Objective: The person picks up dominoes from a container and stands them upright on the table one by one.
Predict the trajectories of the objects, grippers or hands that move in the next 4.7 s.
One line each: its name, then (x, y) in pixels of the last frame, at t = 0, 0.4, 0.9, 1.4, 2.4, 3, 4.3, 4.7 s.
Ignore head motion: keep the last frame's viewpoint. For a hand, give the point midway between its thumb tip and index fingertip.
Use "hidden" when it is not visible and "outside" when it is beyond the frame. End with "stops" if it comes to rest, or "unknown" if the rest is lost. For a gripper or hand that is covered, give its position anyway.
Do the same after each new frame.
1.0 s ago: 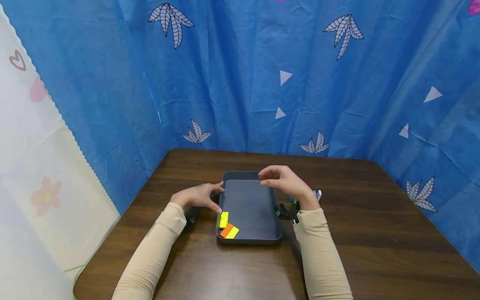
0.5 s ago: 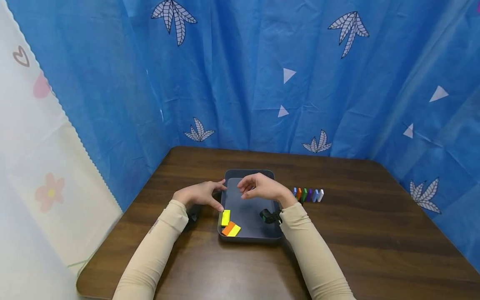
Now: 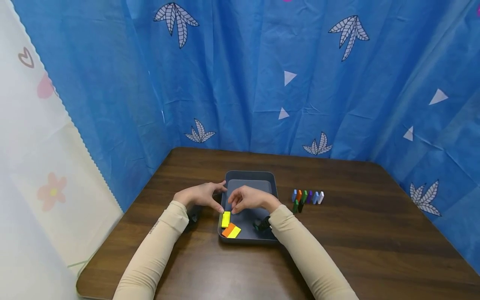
yellow domino: (226, 219) (226, 219) (225, 220) (225, 221) (227, 224) (231, 218) (267, 194) (282, 190)
right hand: (229, 210) (225, 217) (224, 222) (225, 224) (227, 222) (230, 215) (273, 192) (288, 190)

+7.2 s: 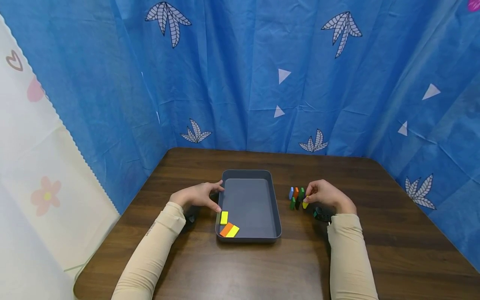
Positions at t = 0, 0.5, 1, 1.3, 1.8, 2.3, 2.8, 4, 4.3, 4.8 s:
right hand: (307, 201) (306, 202) (305, 202) (305, 202) (305, 202) (306, 194) (291, 182) (234, 197) (227, 200) (221, 210)

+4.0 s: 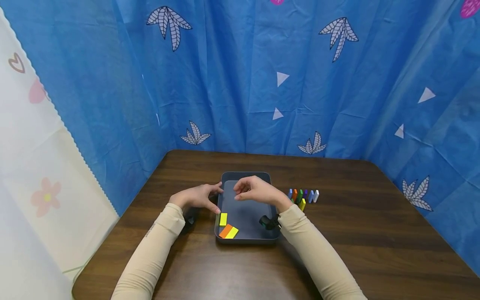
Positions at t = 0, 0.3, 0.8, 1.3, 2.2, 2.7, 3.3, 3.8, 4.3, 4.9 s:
yellow domino: (223, 219) (223, 219) (223, 219) (223, 220) (223, 219) (222, 219) (223, 219) (225, 215) (233, 207) (248, 195)
right hand: (233, 198) (226, 201) (220, 211) (220, 219) (221, 222) (221, 220) (221, 217) (223, 215) (233, 206) (249, 193)

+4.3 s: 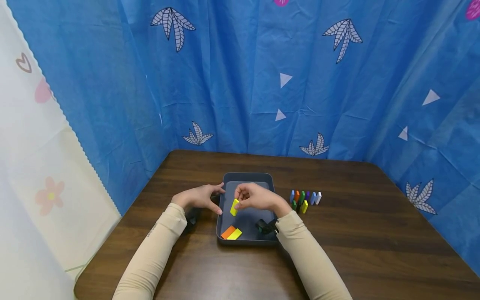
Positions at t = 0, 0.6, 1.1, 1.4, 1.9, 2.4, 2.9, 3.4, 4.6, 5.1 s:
yellow domino: (235, 208) (250, 195) (262, 189) (274, 186) (299, 184) (310, 187) (315, 195) (314, 202) (313, 206) (312, 206)
right hand: (235, 206) (252, 194) (265, 188) (277, 184) (300, 182) (312, 186) (317, 193) (317, 200) (314, 206) (314, 207)

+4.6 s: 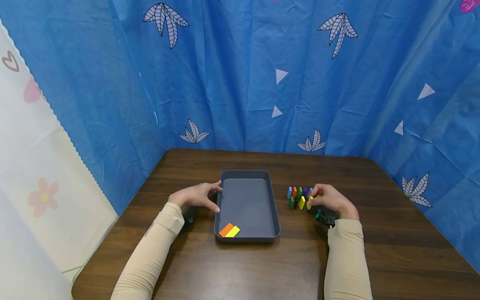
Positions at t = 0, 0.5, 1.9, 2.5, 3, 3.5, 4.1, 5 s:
right hand: (311, 202) (311, 203) (311, 202) (311, 202) (316, 198) (310, 182) (274, 182) (235, 213)

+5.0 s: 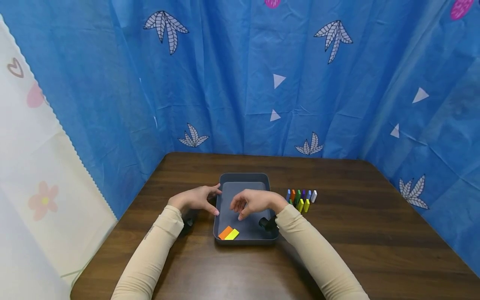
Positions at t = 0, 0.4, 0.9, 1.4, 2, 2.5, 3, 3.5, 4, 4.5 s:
orange domino: (225, 232) (225, 232) (225, 232) (225, 233) (225, 233) (224, 233) (224, 233) (225, 226) (234, 215) (244, 209)
right hand: (234, 215) (232, 227) (231, 233) (231, 234) (230, 233) (228, 233) (227, 232) (229, 223) (238, 212) (246, 205)

